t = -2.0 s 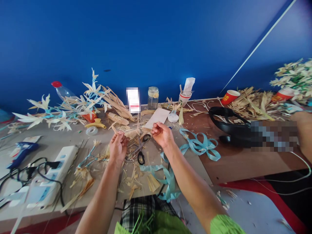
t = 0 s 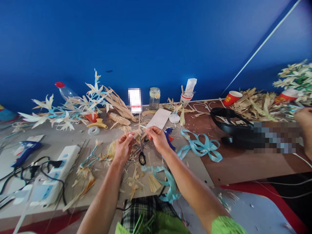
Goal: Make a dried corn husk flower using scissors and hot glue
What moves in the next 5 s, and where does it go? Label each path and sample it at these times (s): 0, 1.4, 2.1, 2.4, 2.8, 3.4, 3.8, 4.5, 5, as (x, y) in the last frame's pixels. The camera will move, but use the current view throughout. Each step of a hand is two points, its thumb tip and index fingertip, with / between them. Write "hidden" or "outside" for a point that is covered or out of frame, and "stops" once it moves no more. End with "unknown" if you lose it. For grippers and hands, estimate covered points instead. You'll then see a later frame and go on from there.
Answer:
right hand: (147, 129)/(147, 134) (150, 132)/(149, 140) (143, 139)/(142, 140) (142, 136)/(142, 139) (142, 133)/(144, 141) (142, 135)/(139, 133) (141, 136)/(142, 141) (143, 132)/(144, 139) (145, 133)/(146, 138)

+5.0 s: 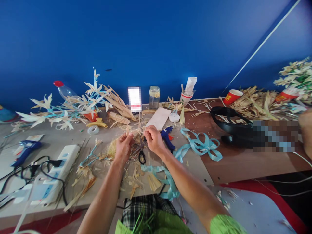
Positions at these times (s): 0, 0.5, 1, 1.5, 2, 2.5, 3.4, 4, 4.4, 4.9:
small corn husk piece tied with a thin strand: (130, 131) (133, 134) (133, 134) (134, 134) (134, 133) (135, 134) (137, 134) (137, 133) (137, 135) (138, 136)
left hand: (133, 133)/(132, 138) (136, 135)/(133, 141) (138, 137)/(137, 138) (140, 137)/(139, 137) (139, 136)/(136, 138) (139, 137)/(137, 137) (141, 138)/(140, 139) (141, 138)/(140, 140) (142, 139)/(139, 142) (141, 141)/(139, 144)
right hand: (145, 132)/(146, 137) (140, 139)/(139, 142) (143, 134)/(144, 139) (140, 136)/(142, 141) (141, 135)/(143, 141) (143, 132)/(144, 137) (141, 134)/(144, 140) (140, 135)/(144, 141) (140, 137)/(143, 141) (141, 138)/(143, 142)

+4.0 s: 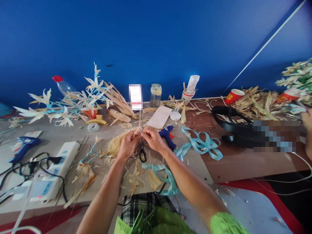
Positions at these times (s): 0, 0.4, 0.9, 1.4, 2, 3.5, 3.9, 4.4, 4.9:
right hand: (141, 133)/(145, 139) (141, 135)/(144, 140) (142, 136)/(144, 140) (145, 130)/(146, 135) (144, 132)/(143, 136) (144, 132)/(146, 134) (143, 132)/(146, 131) (144, 131)/(147, 125) (144, 130)/(149, 125)

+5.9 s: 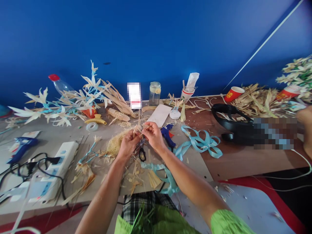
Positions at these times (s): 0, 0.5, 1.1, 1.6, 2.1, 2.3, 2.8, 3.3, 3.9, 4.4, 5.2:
small corn husk piece tied with a thin strand: (137, 130) (134, 130) (137, 130) (138, 130) (139, 130) (137, 130) (137, 129) (139, 130) (137, 130) (135, 129) (124, 128)
right hand: (142, 131)/(146, 125) (144, 129)/(147, 124) (143, 130)/(146, 125) (143, 130)/(146, 125) (143, 129)/(146, 125) (143, 130)/(145, 125) (142, 130)/(145, 125) (142, 131)/(145, 126) (142, 131)/(144, 126) (148, 126)/(150, 123) (145, 131)/(144, 133)

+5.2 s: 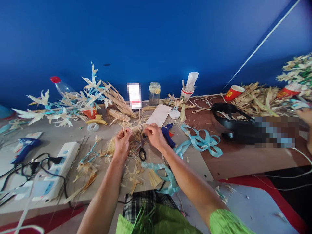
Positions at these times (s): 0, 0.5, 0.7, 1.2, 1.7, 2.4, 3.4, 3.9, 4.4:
black-handled scissors: (141, 147) (141, 147) (141, 146) (145, 146) (142, 127) (142, 133) (142, 136) (141, 135) (144, 130)
right hand: (145, 130)/(144, 133) (140, 149)/(140, 134) (141, 155)/(139, 135) (146, 149)/(143, 132) (143, 129)/(140, 127) (145, 135)/(140, 137) (143, 135)/(140, 140) (141, 137)/(138, 140) (142, 133)/(141, 131)

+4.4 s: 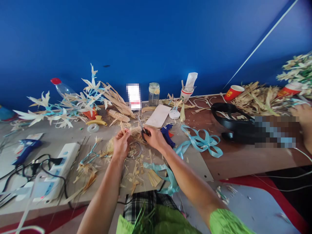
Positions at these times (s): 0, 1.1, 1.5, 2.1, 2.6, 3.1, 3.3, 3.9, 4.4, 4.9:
small corn husk piece tied with a thin strand: (122, 129) (131, 130) (135, 131) (134, 131) (134, 131) (131, 128) (133, 128) (141, 133) (138, 129) (140, 131)
black-handled scissors: (143, 131) (141, 140) stops
left hand: (131, 131)/(129, 133) (137, 134)/(135, 135) (142, 135)/(139, 136) (140, 135)/(139, 136) (141, 135)/(139, 136) (132, 130)/(134, 133) (136, 132)/(134, 132) (145, 136)/(143, 136) (140, 134)/(138, 135) (143, 137)/(141, 137)
right hand: (142, 134)/(141, 132) (145, 131)/(141, 126) (143, 133)/(138, 132) (141, 133)/(140, 132) (142, 130)/(144, 135) (147, 125)/(148, 131) (147, 125)/(148, 132) (142, 130)/(141, 134) (142, 130)/(143, 134) (145, 127)/(146, 132)

